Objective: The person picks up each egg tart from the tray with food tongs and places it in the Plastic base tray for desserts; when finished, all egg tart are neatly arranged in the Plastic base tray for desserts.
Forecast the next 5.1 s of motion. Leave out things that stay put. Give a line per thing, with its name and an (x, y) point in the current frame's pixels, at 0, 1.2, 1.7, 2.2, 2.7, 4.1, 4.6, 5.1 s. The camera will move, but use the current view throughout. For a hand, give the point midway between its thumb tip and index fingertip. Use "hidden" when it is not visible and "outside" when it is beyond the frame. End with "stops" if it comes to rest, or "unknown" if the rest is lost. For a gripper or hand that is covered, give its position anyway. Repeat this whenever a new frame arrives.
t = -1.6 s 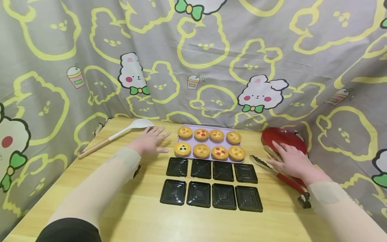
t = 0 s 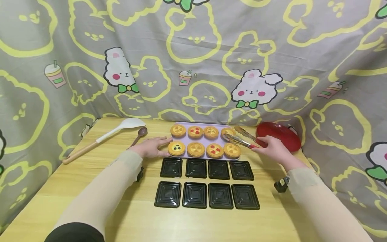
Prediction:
metal tongs with red handles: (249, 141) (252, 140) (267, 164) (268, 171) (267, 157) (226, 137) (241, 145) (245, 170)
egg tart with yellow fruit: (229, 134) (231, 135) (241, 161) (243, 165) stops
egg tart with orange wedges: (211, 132) (211, 132) (211, 132) (211, 132) (211, 132) (212, 132) (217, 138) (220, 164)
right hand: (256, 145) (261, 144) (277, 169) (279, 175) (275, 164) (234, 140) (248, 149) (255, 173)

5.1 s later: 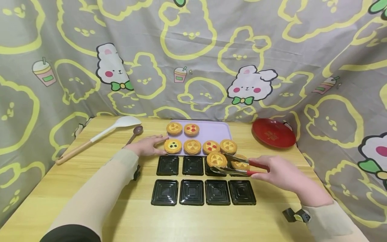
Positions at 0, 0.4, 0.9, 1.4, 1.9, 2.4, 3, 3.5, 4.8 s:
metal tongs with red handles: (242, 167) (239, 168) (242, 168) (237, 139) (211, 132) (208, 133) (213, 136) (219, 159) (203, 130)
egg tart with red berries: (191, 130) (191, 130) (191, 130) (191, 130) (191, 130) (191, 130) (191, 131) (193, 156) (191, 163)
right hand: (251, 169) (248, 172) (251, 170) (243, 144) (217, 136) (212, 138) (218, 139) (227, 161) (208, 133)

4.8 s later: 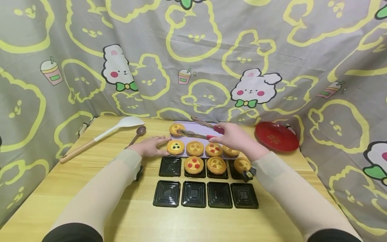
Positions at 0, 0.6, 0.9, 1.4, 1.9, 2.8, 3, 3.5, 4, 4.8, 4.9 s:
metal tongs with red handles: (207, 132) (192, 131) (192, 131) (197, 133) (194, 158) (192, 162) (200, 151) (244, 142) (254, 153) stops
egg tart with orange wedges: (177, 130) (177, 129) (178, 129) (178, 130) (171, 156) (169, 164) stops
right hand: (211, 134) (198, 137) (197, 137) (200, 136) (200, 159) (197, 162) (206, 153) (251, 145) (262, 157) stops

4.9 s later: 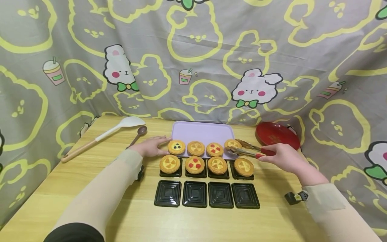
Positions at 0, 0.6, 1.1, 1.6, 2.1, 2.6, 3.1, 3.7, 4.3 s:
metal tongs with red handles: (254, 152) (231, 149) (196, 175) (195, 185) (196, 184) (233, 137) (237, 148) (232, 150) (233, 144)
egg tart with orange wedges: (233, 147) (205, 144) (167, 178) (169, 190) stops
egg tart with red berries: (215, 150) (215, 150) (215, 150) (215, 150) (215, 150) (215, 150) (215, 150) (214, 148) (215, 141)
right hand: (261, 154) (238, 152) (202, 176) (202, 186) (203, 183) (241, 142) (243, 152) (237, 154) (240, 149)

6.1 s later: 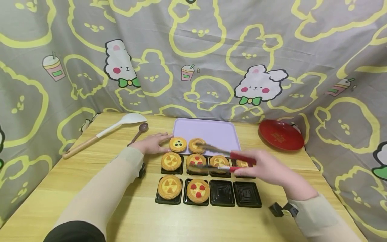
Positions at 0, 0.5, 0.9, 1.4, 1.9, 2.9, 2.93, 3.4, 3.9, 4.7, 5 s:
metal tongs with red handles: (226, 161) (217, 146) (214, 147) (218, 144) (237, 153) (249, 193) (249, 193) (253, 173) (216, 139) (196, 144) (196, 145)
egg tart with orange wedges: (197, 146) (197, 146) (197, 146) (200, 141) (210, 150) (223, 191) stops
right hand: (233, 163) (222, 154) (219, 156) (223, 150) (246, 156) (259, 196) (259, 195) (262, 175) (220, 144) (202, 149) (201, 150)

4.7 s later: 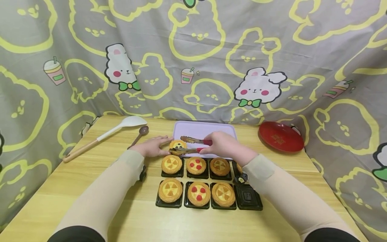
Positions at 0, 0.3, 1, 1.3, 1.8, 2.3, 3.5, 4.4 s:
metal tongs with red handles: (196, 146) (196, 148) (214, 139) (238, 139) (278, 169) (285, 196) (280, 151) (269, 156)
egg tart with blueberries: (178, 147) (178, 147) (193, 137) (211, 134) (243, 161) (250, 187) (249, 194) (249, 194)
right hand: (202, 151) (201, 152) (219, 144) (245, 142) (288, 173) (296, 202) (291, 159) (276, 161)

